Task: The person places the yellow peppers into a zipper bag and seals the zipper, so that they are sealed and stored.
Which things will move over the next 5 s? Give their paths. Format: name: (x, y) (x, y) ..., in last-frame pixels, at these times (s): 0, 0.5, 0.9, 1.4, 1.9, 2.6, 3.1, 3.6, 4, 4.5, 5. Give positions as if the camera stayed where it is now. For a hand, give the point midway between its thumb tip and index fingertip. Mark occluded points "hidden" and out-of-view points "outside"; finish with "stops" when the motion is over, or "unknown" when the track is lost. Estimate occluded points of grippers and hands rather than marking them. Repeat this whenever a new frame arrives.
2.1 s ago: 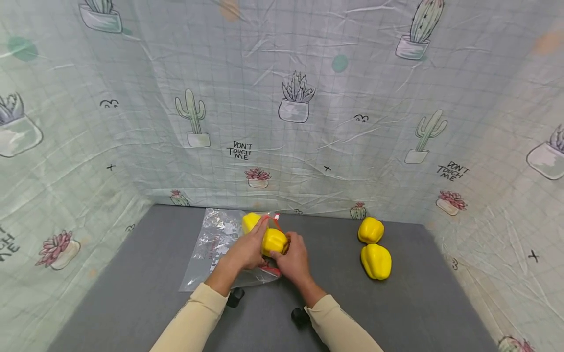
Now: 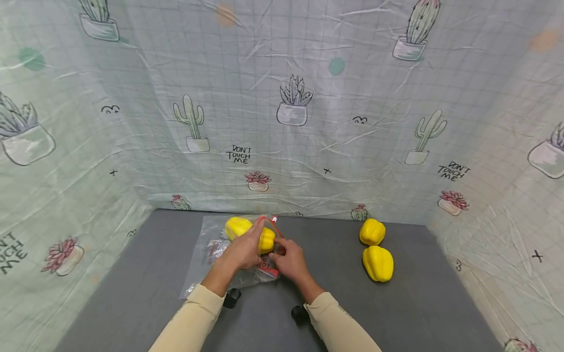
yellow bell pepper: (264, 240) (257, 233) (259, 233) (254, 231) stops
large yellow bell pepper: (378, 263) (378, 263) (378, 263) (378, 263) (378, 263) (378, 263) (378, 263) (378, 263) (376, 262) (374, 260) (361, 254)
right hand: (269, 249) (264, 246) (267, 252) (262, 253) (286, 241) (323, 230) (356, 230) (380, 244) (381, 258) (379, 258) (367, 251)

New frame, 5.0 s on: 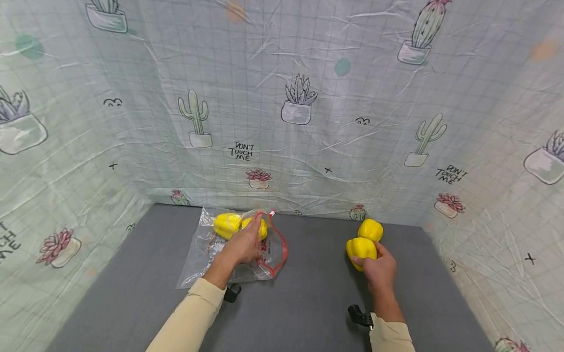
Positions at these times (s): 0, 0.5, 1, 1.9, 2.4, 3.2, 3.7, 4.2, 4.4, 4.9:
large yellow bell pepper: (361, 252) (349, 248) (335, 246) (310, 242) (299, 242) (288, 244) (283, 247) (279, 249) stops
right hand: (365, 250) (353, 249) (337, 245) (310, 241) (299, 240) (286, 242) (281, 246) (276, 247) stops

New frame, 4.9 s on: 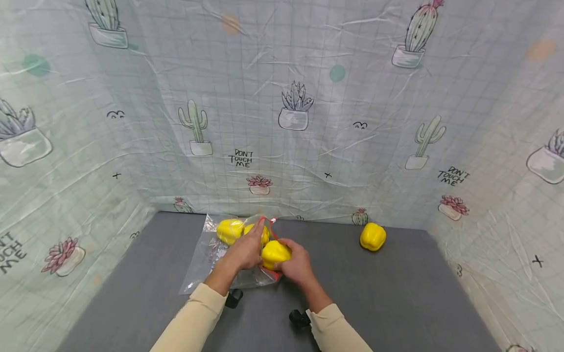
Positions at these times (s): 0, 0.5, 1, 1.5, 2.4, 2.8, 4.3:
large yellow bell pepper: (276, 255) (273, 254) (271, 254) (267, 255) (259, 258) (258, 258) (250, 260)
right hand: (274, 255) (274, 256) (273, 256) (274, 257) (267, 259) (271, 258) (268, 265)

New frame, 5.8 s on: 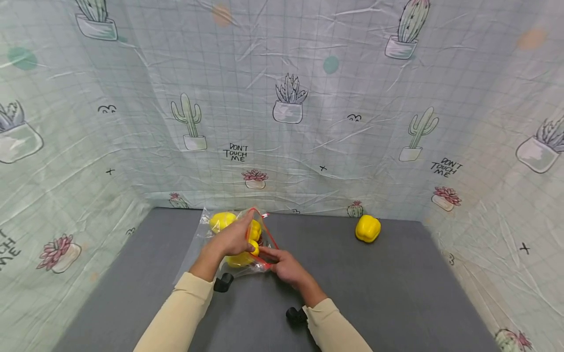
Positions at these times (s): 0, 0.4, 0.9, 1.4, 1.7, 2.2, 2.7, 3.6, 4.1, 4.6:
right hand: (262, 260) (261, 262) (269, 253) (296, 233) (311, 225) (341, 217) (363, 221) (367, 226) (366, 229) (360, 230)

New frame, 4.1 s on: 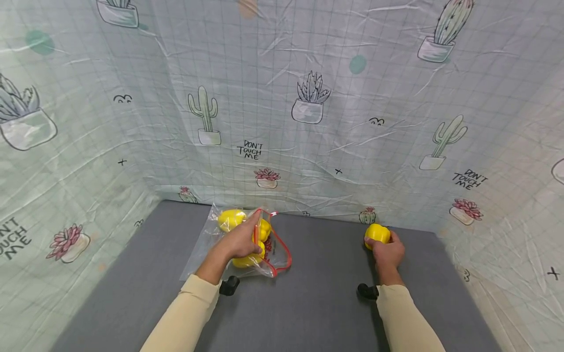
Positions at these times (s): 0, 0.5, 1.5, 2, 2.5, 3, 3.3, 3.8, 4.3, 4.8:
small yellow bell pepper: (377, 237) (371, 237) (362, 237) (359, 240) (355, 242) (350, 243) (347, 243) (340, 246) (334, 246) (328, 248)
right hand: (379, 236) (373, 237) (364, 235) (361, 238) (357, 240) (353, 240) (349, 240) (341, 242) (333, 243) (326, 245)

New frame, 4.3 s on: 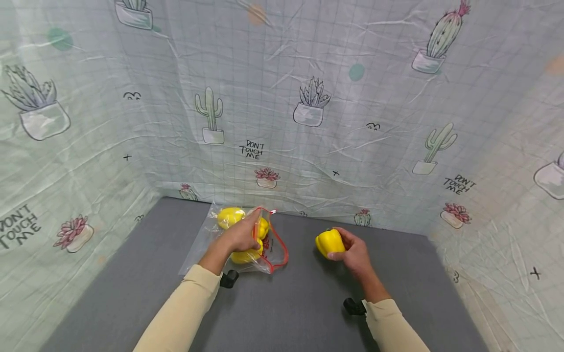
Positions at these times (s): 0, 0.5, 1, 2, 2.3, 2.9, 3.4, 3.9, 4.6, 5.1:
small yellow bell pepper: (330, 243) (325, 245) (318, 246) (297, 249) (288, 248) (278, 251) (276, 251) (270, 250) (269, 248) (263, 248)
right hand: (330, 242) (323, 243) (317, 244) (295, 247) (287, 246) (275, 251) (275, 251) (270, 247) (277, 251) (273, 251)

